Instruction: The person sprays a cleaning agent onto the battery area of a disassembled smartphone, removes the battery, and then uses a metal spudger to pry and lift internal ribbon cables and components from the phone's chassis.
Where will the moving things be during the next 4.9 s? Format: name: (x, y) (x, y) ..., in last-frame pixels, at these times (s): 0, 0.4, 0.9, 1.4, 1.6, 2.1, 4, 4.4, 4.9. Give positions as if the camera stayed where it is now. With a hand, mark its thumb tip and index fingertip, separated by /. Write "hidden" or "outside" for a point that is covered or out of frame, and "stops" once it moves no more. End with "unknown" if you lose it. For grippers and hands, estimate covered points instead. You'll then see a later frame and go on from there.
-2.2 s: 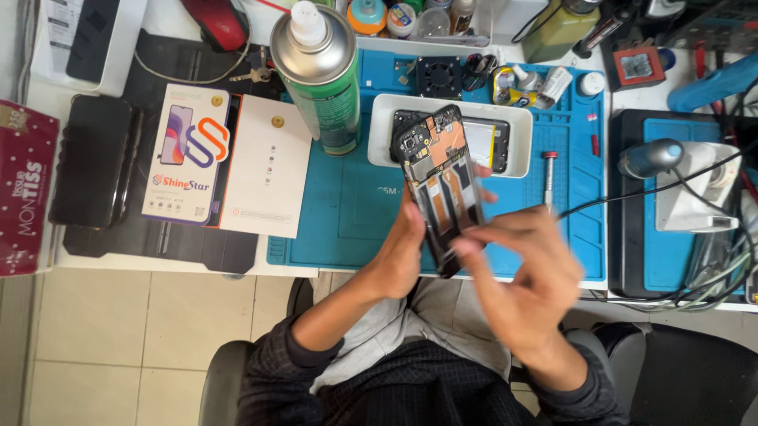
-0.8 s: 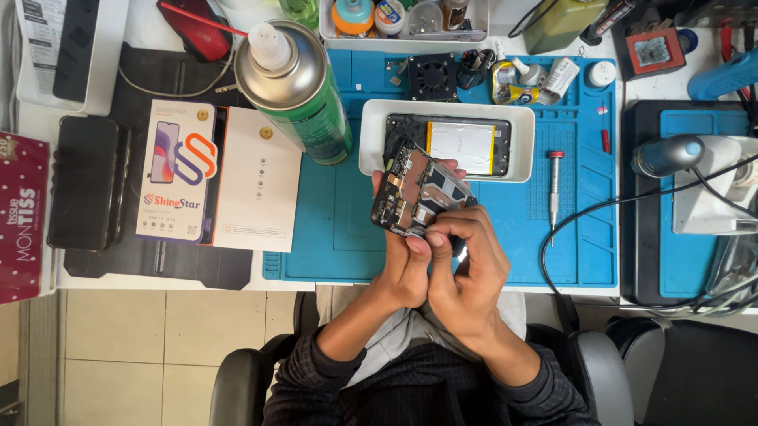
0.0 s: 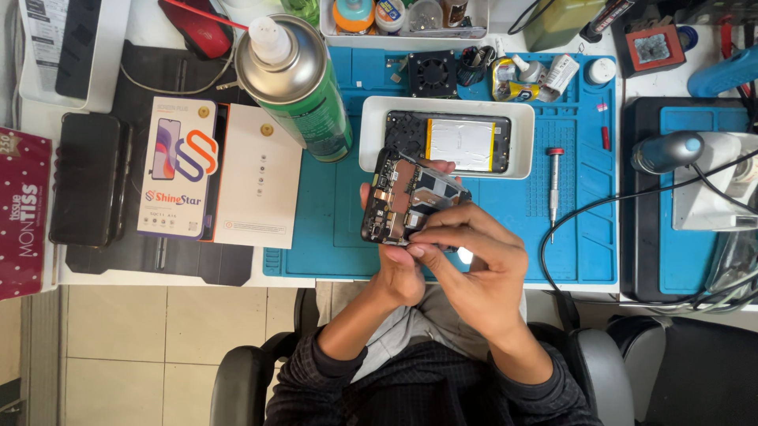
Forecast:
disassembled smartphone chassis: (417, 201) (415, 206) (411, 204) (409, 196) (424, 186) (425, 177) (412, 183) (417, 180) (493, 183)
silver metal spudger: hidden hidden hidden hidden hidden hidden hidden (552, 198) (551, 251)
left hand: (388, 251)/(420, 161) (386, 243)/(421, 166) (367, 231)/(431, 175) (398, 228)/(397, 146) (425, 210)/(405, 163) (400, 189)/(411, 165) (400, 193)/(373, 146) (406, 192)/(370, 142) (475, 188)/(457, 131)
right hand: (415, 249)/(419, 233) (416, 242)/(421, 239) (409, 248)/(411, 235) (419, 258)/(425, 243) (424, 245)/(430, 236) (424, 248)/(426, 241) outside (494, 153)/(523, 158) (534, 228)/(557, 222)

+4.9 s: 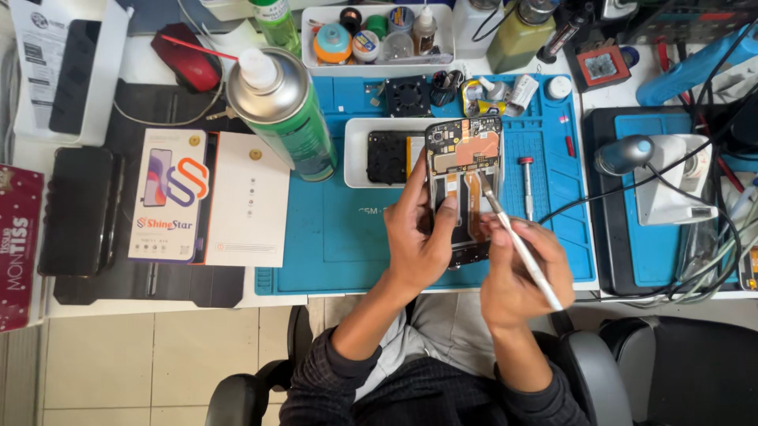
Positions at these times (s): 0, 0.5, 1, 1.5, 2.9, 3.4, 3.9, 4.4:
disassembled smartphone chassis: (464, 189) (451, 180) (447, 180) (444, 179) stops
silver metal spudger: (521, 246) (487, 257) (479, 256) (475, 258) (468, 257) stops
left hand: (449, 195)/(427, 145) (438, 196)/(416, 153) (432, 197)/(412, 154) (430, 196)/(408, 154) (420, 199)/(403, 156) stops
right hand: (504, 226)/(523, 220) (466, 230)/(479, 220) (456, 229)/(468, 219) (453, 228)/(466, 218) (448, 228)/(460, 218) stops

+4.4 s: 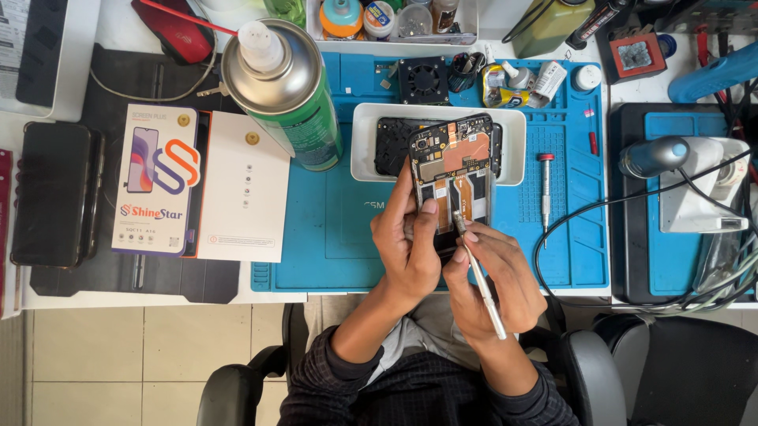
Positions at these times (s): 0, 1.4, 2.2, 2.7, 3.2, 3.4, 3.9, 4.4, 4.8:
silver metal spudger: (478, 275) (478, 279) (478, 284) (477, 289) (476, 290) (476, 292) (476, 296) (488, 300) (481, 262)
right hand: (459, 242)/(473, 232) (458, 246)/(472, 237) (457, 252)/(471, 242) (457, 257)/(471, 249) (458, 260)/(470, 252) (458, 262)/(469, 254) (456, 266)/(468, 258) (466, 270)/(477, 259) (459, 234)/(471, 223)

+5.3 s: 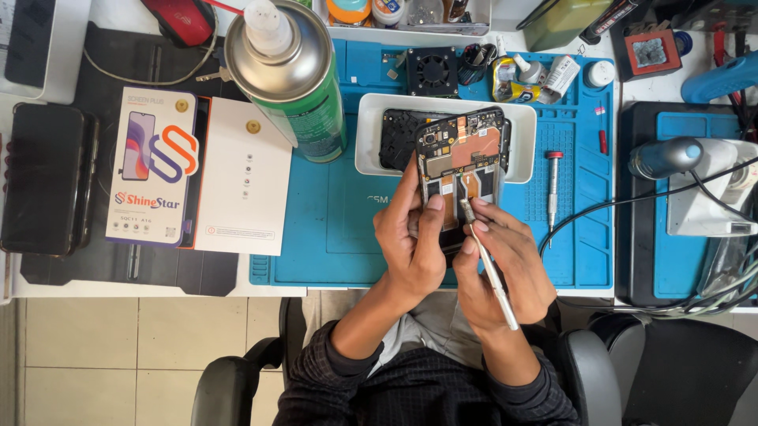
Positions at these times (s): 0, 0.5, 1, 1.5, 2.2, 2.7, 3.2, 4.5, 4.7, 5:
silver metal spudger: (487, 262) (485, 265) (492, 273) (475, 266) (469, 265) (468, 269) (468, 272) (466, 285) (467, 289) (468, 294)
right hand: (465, 230)/(480, 222) (462, 230)/(478, 222) (466, 239)/(480, 230) (453, 236)/(466, 227) (447, 233)/(462, 223) (448, 235)/(461, 227) (447, 238)/(461, 230) (446, 253)/(460, 245) (446, 258)/(460, 247) (448, 263)/(460, 252)

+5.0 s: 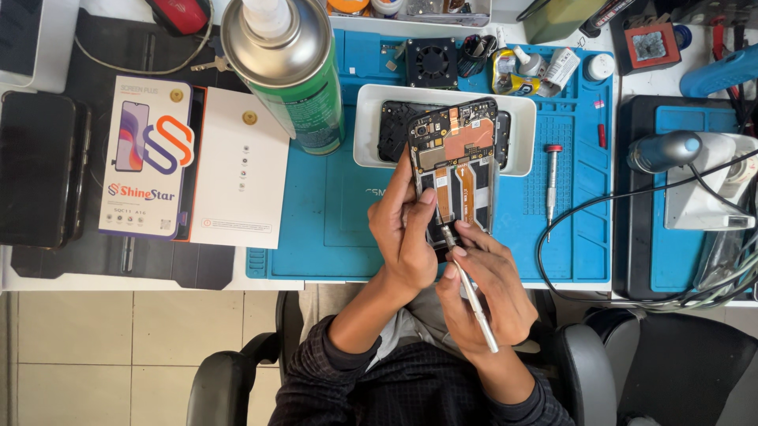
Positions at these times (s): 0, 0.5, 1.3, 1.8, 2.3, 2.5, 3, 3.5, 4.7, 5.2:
disassembled smartphone chassis: (452, 174) (453, 174) (453, 174) (454, 174) (454, 174) (454, 175) (455, 177) (462, 183) stops
silver metal spudger: (468, 288) (469, 293) (469, 295) (468, 293) (469, 294) (468, 294) (474, 299) (542, 272) (563, 203) (564, 207)
left hand: (425, 193)/(410, 140) (425, 193)/(410, 140) (424, 194)/(411, 141) (425, 194)/(412, 141) (426, 193)/(413, 142) (425, 194)/(412, 142) (427, 192)/(413, 139) (432, 198)/(418, 143) (438, 192)/(425, 140) (437, 193)/(424, 140)
right hand: (448, 257)/(460, 246) (449, 262)/(461, 251) (449, 266)/(462, 255) (450, 267)/(460, 257) (450, 268)/(461, 256) (451, 268)/(460, 256) (457, 275)/(465, 263) (520, 251)/(527, 231) (517, 194)/(519, 182) (518, 197)/(522, 184)

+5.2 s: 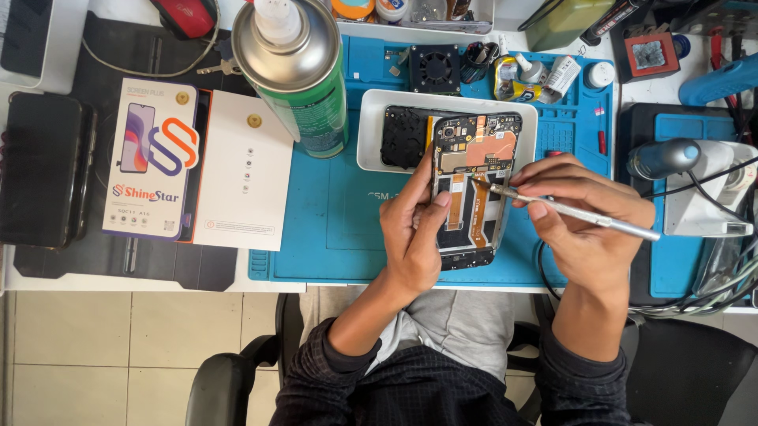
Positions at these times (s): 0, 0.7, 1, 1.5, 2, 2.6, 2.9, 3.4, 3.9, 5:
silver metal spudger: (568, 211) (536, 237) (534, 237) (538, 234) (540, 236) (546, 233) (568, 234) (501, 231) (487, 250) (489, 238)
left hand: (443, 196)/(431, 144) (446, 196)/(431, 145) (446, 197)/(433, 146) (445, 197)/(435, 145) (447, 198)/(435, 145) (451, 193)/(441, 149) (452, 193)/(441, 148) (452, 196)/(445, 149) stops
right hand: (523, 201)/(528, 187) (501, 216)/(511, 199) (503, 217)/(510, 202) (505, 215)/(514, 201) (507, 222)/(514, 205) (505, 217)/(514, 200) (563, 228)/(544, 209) (479, 216)/(490, 184) (475, 209)/(482, 188) (472, 210)/(476, 191)

